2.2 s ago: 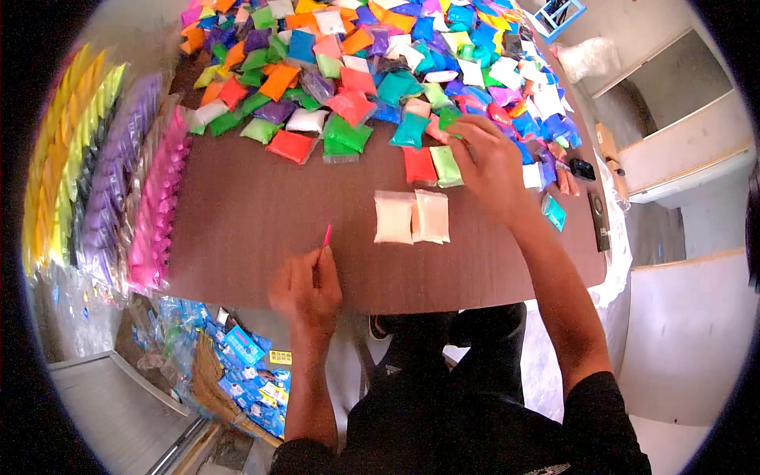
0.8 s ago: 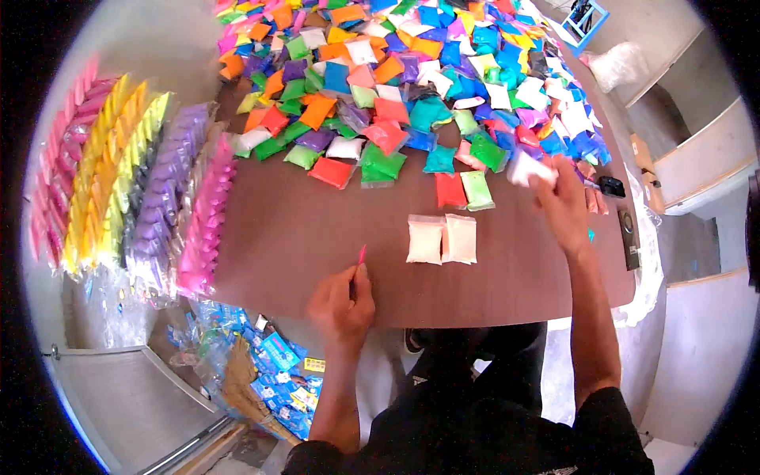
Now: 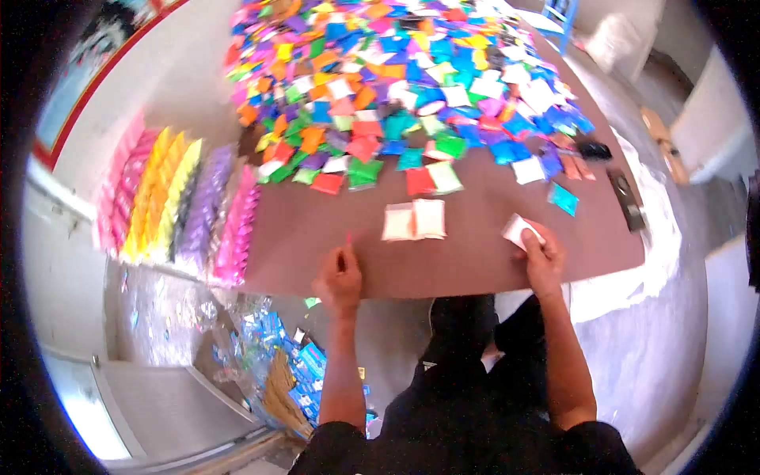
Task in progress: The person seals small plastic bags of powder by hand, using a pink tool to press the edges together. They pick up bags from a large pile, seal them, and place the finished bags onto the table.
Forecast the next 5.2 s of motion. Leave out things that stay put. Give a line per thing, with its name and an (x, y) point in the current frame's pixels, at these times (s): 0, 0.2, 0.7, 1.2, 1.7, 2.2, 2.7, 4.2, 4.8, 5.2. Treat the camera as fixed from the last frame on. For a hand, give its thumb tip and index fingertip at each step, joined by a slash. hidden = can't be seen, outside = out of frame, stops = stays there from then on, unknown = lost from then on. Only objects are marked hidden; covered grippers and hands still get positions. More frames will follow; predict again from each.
small bag of pale peach powder: (521, 233) (527, 230) (527, 232) (528, 237) (526, 237) (538, 239) (509, 334) (511, 341) stops
left hand: (347, 248)/(344, 252) (347, 246)/(344, 249) (348, 247)/(344, 254) (349, 247)/(347, 252) (353, 248)/(350, 251) (363, 256)/(355, 252) (507, 324)/(505, 327) (512, 346)/(504, 353) (514, 349)/(506, 357) (511, 345)/(505, 349)
right hand: (526, 230)/(521, 221) (528, 229)/(525, 220) (519, 234)/(521, 223) (526, 233)/(523, 226) (523, 238)/(521, 232) (535, 240)/(533, 231) (518, 327)/(512, 322) (519, 335)/(505, 336) stops

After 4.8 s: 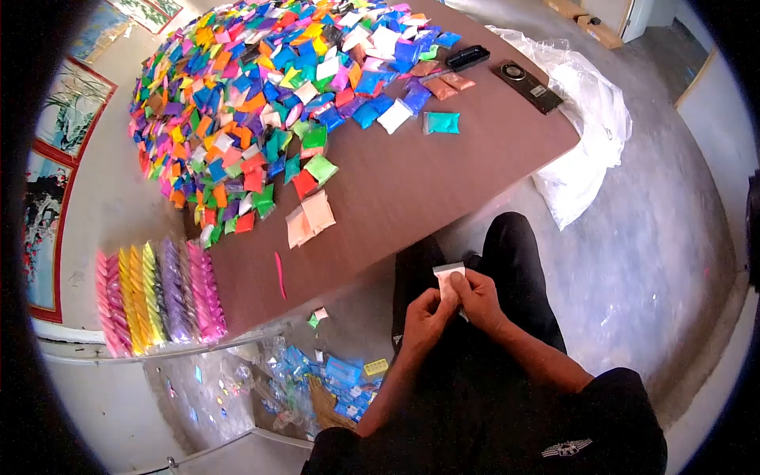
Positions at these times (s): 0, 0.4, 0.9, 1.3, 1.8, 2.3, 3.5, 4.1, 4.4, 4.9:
small bag of pale peach powder: (450, 283) (447, 287) (450, 289) (461, 281) (457, 284) (453, 284) (499, 264) (586, 259) (618, 257) (638, 255)
left hand: (451, 293)/(451, 304) (444, 291)/(446, 296) (257, 461)/outside (413, 397)/(526, 349) (357, 265)/(398, 265) (422, 276)/(425, 270) (495, 246)/(495, 246) (590, 253)/(582, 255) (617, 259)/(606, 264) (633, 264)/(625, 264)
right hand: (454, 276)/(445, 281) (449, 282)/(440, 285) (451, 280)/(445, 289) (463, 271)/(454, 277) (458, 272)/(450, 281) (456, 274)/(446, 277) (510, 247)/(505, 247) (592, 251)/(585, 246) (626, 250)/(620, 243) (646, 252)/(641, 243)

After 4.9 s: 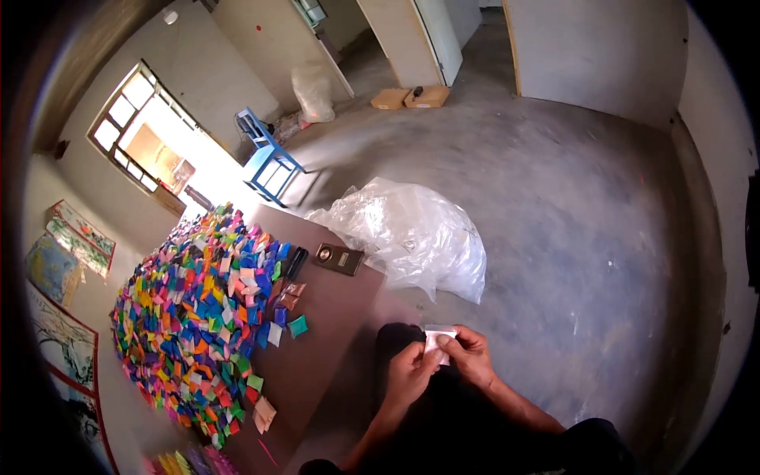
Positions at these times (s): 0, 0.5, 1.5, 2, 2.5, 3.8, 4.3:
small bag of pale peach powder: (439, 343) (434, 345) (371, 395) (328, 407) (319, 428) (318, 414) (317, 414)
left hand: (437, 353)/(436, 354) (432, 354)/(432, 360) (363, 389)/(366, 387) (316, 402)/(322, 404) (311, 428)/(317, 429) (319, 420)/(323, 420) (321, 422)/(325, 422)
right hand: (441, 338)/(435, 334) (436, 338)/(430, 338) (373, 384)/(367, 382) (326, 395)/(324, 396) (318, 420)/(318, 422) (322, 414)/(320, 414) (321, 414)/(319, 415)

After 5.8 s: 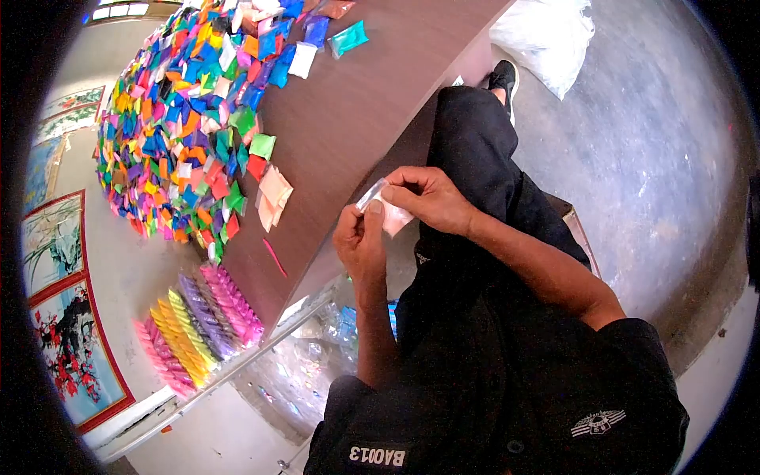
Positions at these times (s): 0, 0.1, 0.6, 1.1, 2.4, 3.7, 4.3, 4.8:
small bag of pale peach powder: (387, 209) (388, 208) (390, 206) (384, 197) (384, 188) (376, 183) (386, 195) (391, 208)

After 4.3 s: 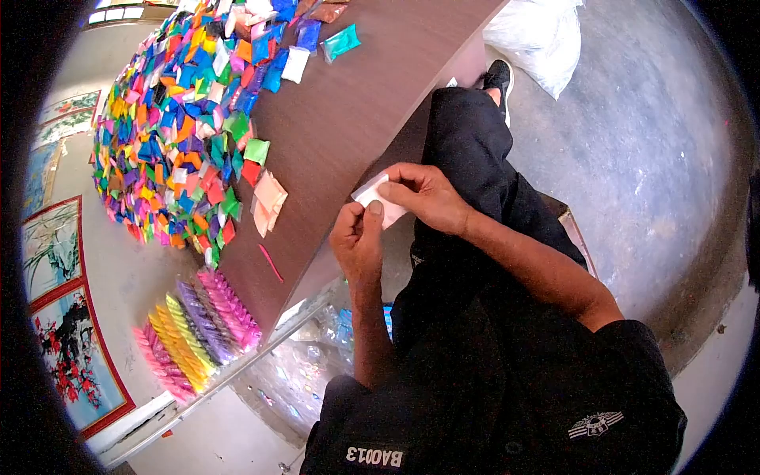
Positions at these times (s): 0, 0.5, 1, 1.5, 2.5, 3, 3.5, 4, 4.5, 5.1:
small bag of pale peach powder: (380, 199) (385, 212) (384, 242) (381, 214) (360, 203) (356, 208) (363, 223) (368, 230) (373, 227) (369, 222)
left hand: (372, 205)/(372, 209) (374, 209)/(374, 208) (363, 235)/(365, 230) (373, 215)/(376, 213) (368, 217)/(366, 219) (363, 222)/(363, 221) (359, 231)/(359, 231) (357, 228)/(358, 224) (359, 225)/(363, 227) (372, 222)/(373, 214)
right hand: (381, 192)/(380, 195) (383, 196)/(378, 198) (375, 227)/(373, 228) (380, 205)/(375, 207) (367, 201)/(366, 205) (362, 208)/(360, 208) (362, 218)/(360, 219) (367, 218)/(365, 218) (367, 211)/(366, 212) (368, 208)/(367, 209)

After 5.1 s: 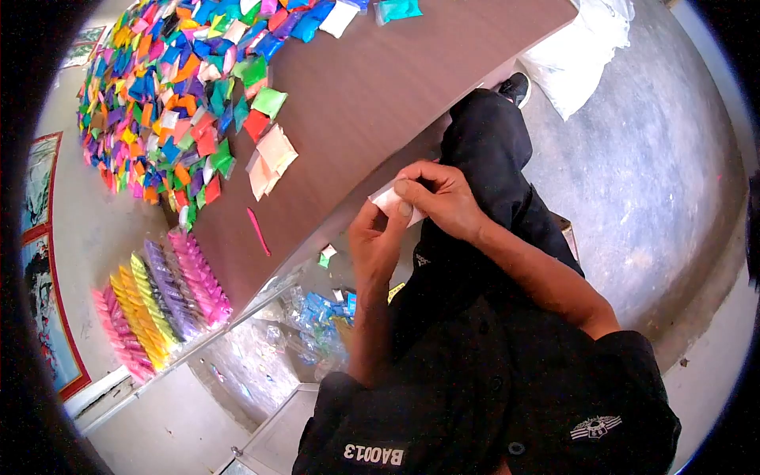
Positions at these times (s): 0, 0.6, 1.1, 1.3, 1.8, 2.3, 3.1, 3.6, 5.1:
pink plastic sealing tool: (259, 232) (259, 232) (259, 232) (259, 232) (259, 232) (259, 232) (254, 225) (258, 226) (379, 69)
small bag of pale peach powder: (397, 202) (395, 199) (394, 198) (395, 199) (391, 214) (370, 209) (392, 87) (384, 83) (392, 72)
left hand: (401, 201)/(399, 193) (401, 208)/(398, 204) (408, 209)/(404, 205) (407, 208)/(404, 207) (380, 209)/(382, 205) (360, 216)/(367, 212) (251, 234)/(244, 237) (253, 235)/(250, 240) (366, 69)/(364, 71)
right hand: (401, 186)/(396, 187) (403, 177)/(397, 182) (402, 179)/(396, 185) (401, 180)/(396, 184) (394, 198)/(392, 196) (374, 198)/(372, 198) (388, 74)/(387, 52) (394, 63)/(395, 52) (406, 92)/(404, 77)

